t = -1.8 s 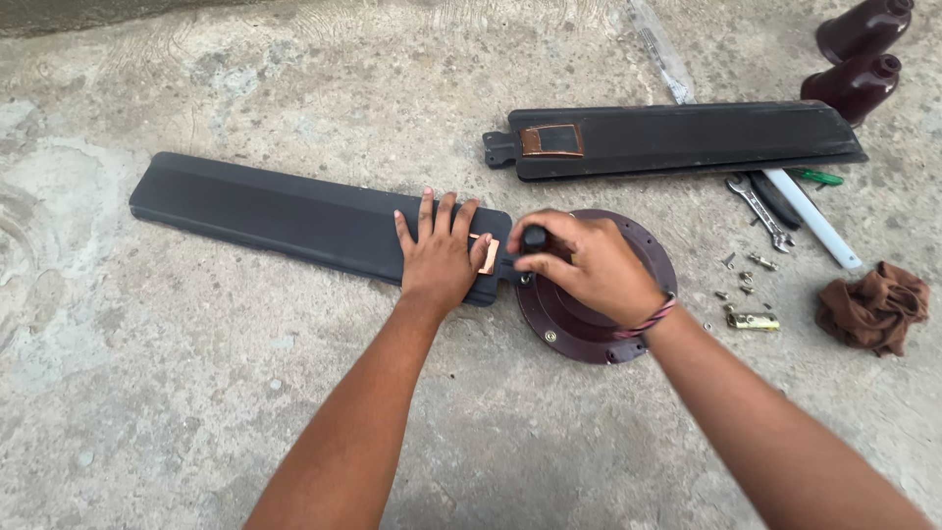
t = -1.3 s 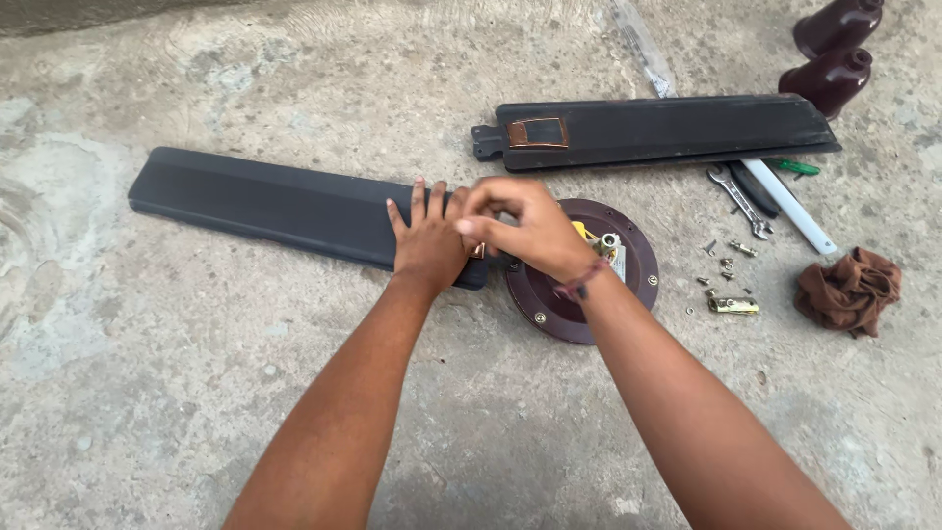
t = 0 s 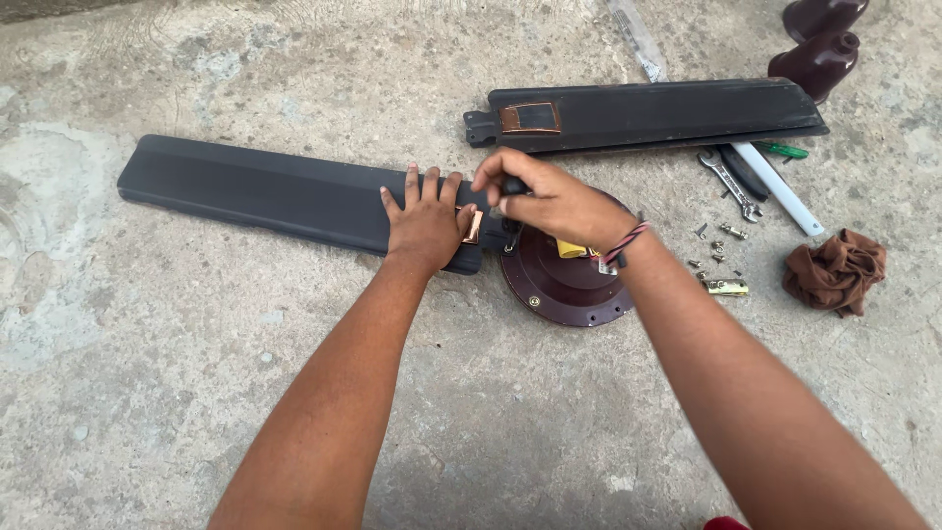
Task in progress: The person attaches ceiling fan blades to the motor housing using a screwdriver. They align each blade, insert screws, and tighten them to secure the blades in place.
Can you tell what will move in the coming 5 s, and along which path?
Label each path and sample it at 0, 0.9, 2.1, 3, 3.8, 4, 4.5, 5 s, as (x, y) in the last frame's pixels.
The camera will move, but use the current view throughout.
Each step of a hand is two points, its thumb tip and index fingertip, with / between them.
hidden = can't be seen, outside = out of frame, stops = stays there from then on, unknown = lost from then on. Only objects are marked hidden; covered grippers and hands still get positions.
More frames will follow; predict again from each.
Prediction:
black fan blade: (302, 200) (302, 204) (326, 218) (317, 219) (331, 217) (323, 216) (320, 215) (316, 211)
black-handled screwdriver: (512, 194) (504, 224) (532, 238) (477, 218) (499, 232) (504, 235) (519, 244) (534, 206)
left hand: (471, 208)/(454, 173) (468, 215)/(453, 177) (441, 199)/(444, 190) (474, 245)/(471, 200) (461, 276)/(484, 204) (460, 278)/(484, 204) (456, 270)/(482, 198) (451, 259)/(472, 186)
right hand: (502, 205)/(477, 187) (501, 235)/(481, 204) (560, 247)/(565, 237) (497, 243)/(505, 240) (493, 256)/(498, 234) (527, 254)/(539, 244) (531, 243)/(518, 232) (546, 200)/(528, 166)

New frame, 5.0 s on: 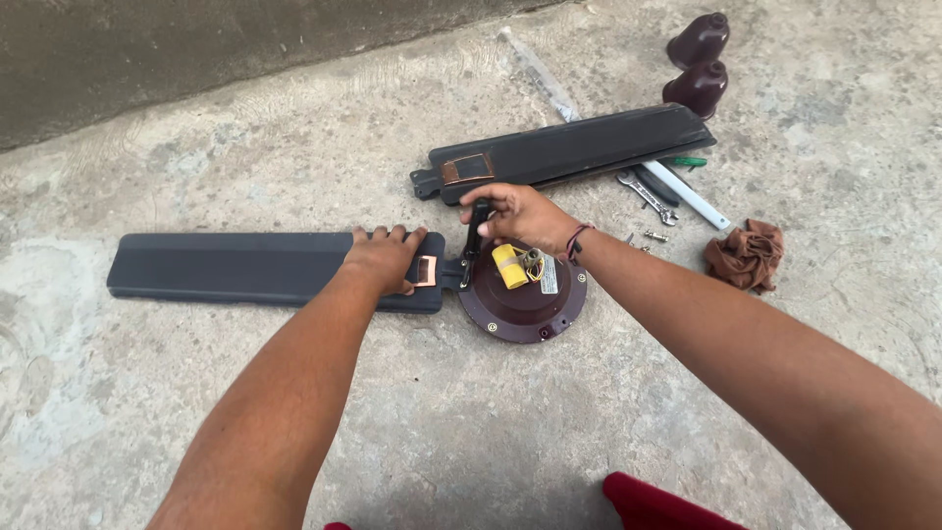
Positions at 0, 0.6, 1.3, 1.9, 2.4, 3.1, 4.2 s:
black fan blade: (280, 268) (284, 268) (286, 261) (288, 261) (292, 270) (271, 270) (191, 304)
maroon fan motor housing: (523, 281) (523, 281) (523, 281) (523, 281) (523, 281) (516, 288) (448, 296)
black-handled screwdriver: (474, 240) (437, 255) (457, 252) (468, 244) (581, 202) (600, 289) (564, 247)
left hand: (410, 296)/(422, 228) (409, 298)/(422, 231) (412, 294)/(427, 226) (414, 293)/(427, 225) (439, 275)/(430, 259) (440, 247)/(431, 253) (403, 244)/(396, 239)
right hand: (483, 233)/(463, 205) (436, 274)/(437, 242) (460, 272)/(434, 254) (465, 261)/(452, 245) (564, 218)/(569, 215) (559, 261)/(573, 273) (550, 258)/(553, 256)

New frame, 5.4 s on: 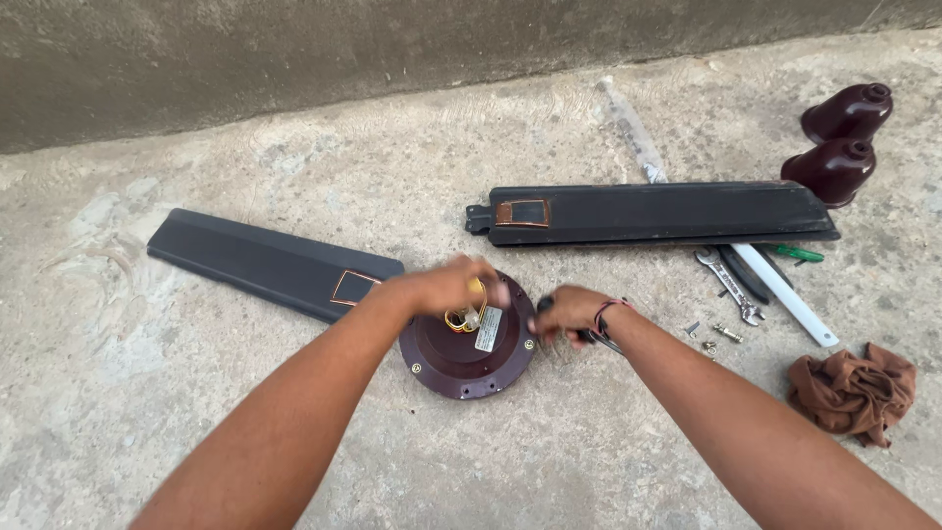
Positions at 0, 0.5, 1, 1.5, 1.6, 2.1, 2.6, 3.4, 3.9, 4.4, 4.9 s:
black fan blade: (280, 269) (323, 215) stops
black fan blade: (656, 212) (656, 212) (629, 207) (641, 209) (638, 209) (630, 209) (619, 202) (730, 97) (656, 129) (696, 113) (640, 45)
black-handled screwdriver: (574, 327) (566, 321) (584, 409) (584, 409) (525, 493) (566, 355) (623, 344) stops
brown cloth rag: (852, 393) (852, 393) (852, 393) (852, 393) (852, 393) (852, 393) (852, 393) (852, 393) (813, 382) (569, 116) (511, 78)
left hand: (501, 301)/(488, 279) (454, 273)/(465, 263) (510, 248)/(501, 229) (514, 231)/(525, 220) (515, 229)/(528, 219) (526, 216)/(536, 205) (537, 219)/(553, 201) (535, 247)/(553, 224) (531, 241)/(543, 223) (569, 238)/(578, 214) (515, 202)/(525, 180)
right hand: (533, 326)/(543, 331) (525, 326)/(531, 327) (574, 355)/(584, 353) (554, 479)/(543, 431) (540, 495)/(519, 464) (583, 363)/(571, 345) (609, 211)/(599, 205) (648, 204)/(656, 173) (756, 368)/(803, 341) (580, 198)/(562, 170) (558, 177)/(535, 149)

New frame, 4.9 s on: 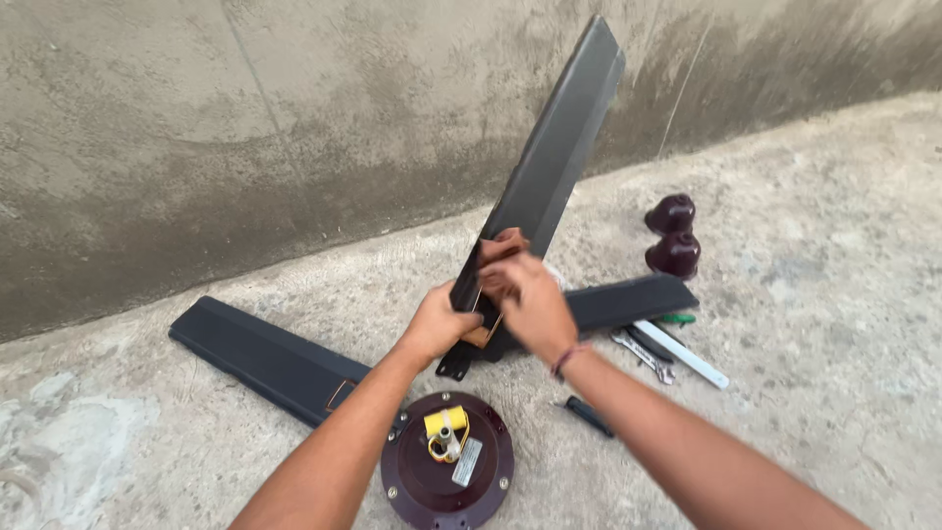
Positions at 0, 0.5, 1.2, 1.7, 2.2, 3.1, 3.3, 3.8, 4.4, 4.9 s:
black fan blade: (542, 184) (513, 195) (519, 204) (517, 212) (496, 203) (502, 219) (516, 230) (531, 233) (487, 230) (483, 211)
black fan blade: (592, 308) (592, 308) (592, 308) (592, 308) (592, 308) (592, 308) (592, 308) (592, 308) (592, 319) (673, 327)
brown cloth rag: (502, 255) (476, 243) (466, 255) (498, 256) (547, 271) (687, 387) (730, 414) stops
left hand: (478, 320)/(482, 299) (458, 267)/(480, 287) (467, 256)/(492, 281) (463, 259)/(483, 284) (455, 259)/(473, 278) (460, 281)/(469, 301) (471, 286)/(477, 308) (482, 287)/(493, 304) (431, 289)/(438, 308) (441, 278)/(454, 290)
right hand: (513, 294)/(490, 275) (521, 286)/(493, 265) (494, 288)/(481, 297) (513, 282)/(493, 261) (552, 267)/(546, 256) (674, 371)/(671, 362) (700, 387)/(706, 383) (580, 329)/(583, 309) (562, 343)/(559, 348) (642, 340)/(644, 337)

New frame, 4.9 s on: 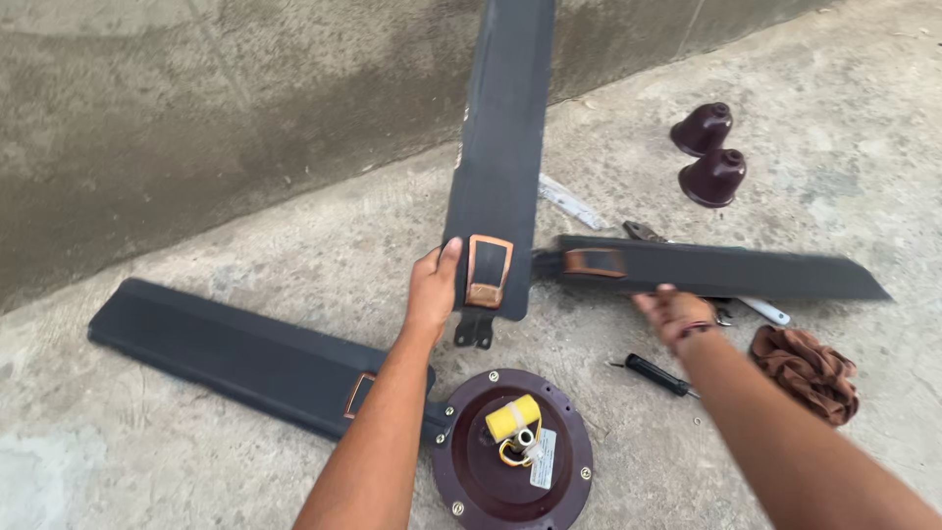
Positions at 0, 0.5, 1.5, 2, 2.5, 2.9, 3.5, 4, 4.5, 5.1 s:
black fan blade: (503, 147) (531, 158) (600, 215) (650, 218) (647, 192) (637, 200) (632, 208) (686, 216) (683, 269) (708, 299)
black fan blade: (714, 271) (780, 314) (799, 322) (801, 312) (822, 297) (846, 316) (835, 296) stops
small green screwdriver: (746, 260) (746, 260) (746, 260) (746, 260) (746, 260) (746, 260) (722, 259) (760, 267) (726, 290) (695, 496)
left hand: (456, 239)/(469, 251) (486, 240)/(502, 253) (528, 270)/(521, 283) (549, 276)/(540, 295) (550, 260)/(549, 274) (543, 263)/(543, 280) (533, 256)/(532, 279) (550, 275)/(545, 291) (592, 310)/(572, 318) (534, 336)/(525, 335)
right hand: (664, 285)/(666, 280) (632, 279)/(618, 289) (657, 333)/(640, 274) (653, 324)/(640, 250) (672, 312)/(668, 242) (736, 301)/(756, 245) (691, 261)/(677, 260) (656, 236)/(663, 255) (683, 307)/(694, 314) (617, 442)/(591, 433)

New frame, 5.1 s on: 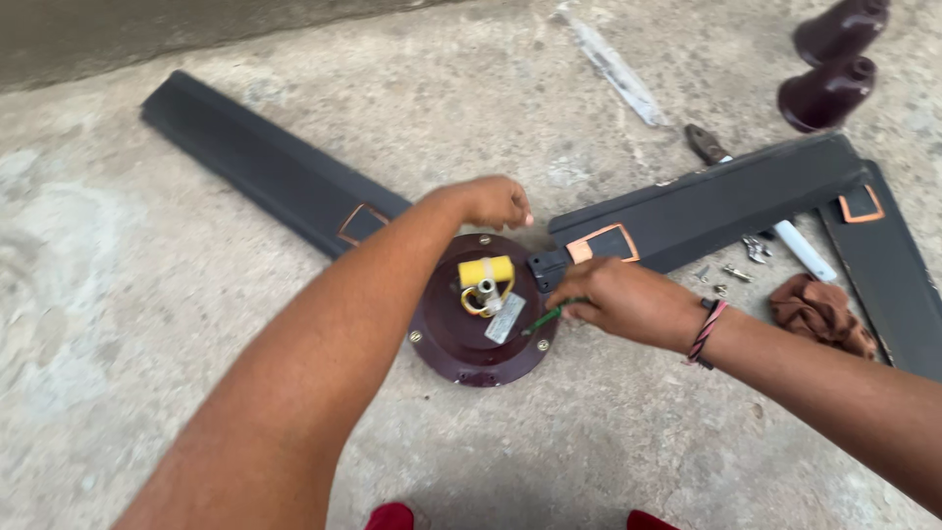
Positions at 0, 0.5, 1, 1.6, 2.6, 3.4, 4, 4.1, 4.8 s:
black fan blade: (706, 206) (706, 206) (706, 206) (706, 206) (706, 206) (751, 228) (750, 213) stops
small green screwdriver: (546, 318) (344, 280) (295, 293) (318, 289) (318, 293) (853, 270) (819, 305) (835, 303) (901, 307)
left hand: (534, 224)/(528, 224) (409, 219)/(412, 221) (395, 215)/(404, 216) (391, 216)/(404, 215) (440, 229)/(455, 217) (584, 259)/(596, 232) (695, 342)/(683, 331) (686, 348)/(676, 336) (662, 274)/(661, 279)
right hand: (558, 320)/(538, 308) (453, 246)/(441, 238) (447, 243)/(439, 238) (449, 234)/(445, 232) (439, 242)/(430, 227) (749, 277)/(740, 274) (702, 310)/(695, 303) (706, 309)/(702, 305) (745, 304)/(734, 300)

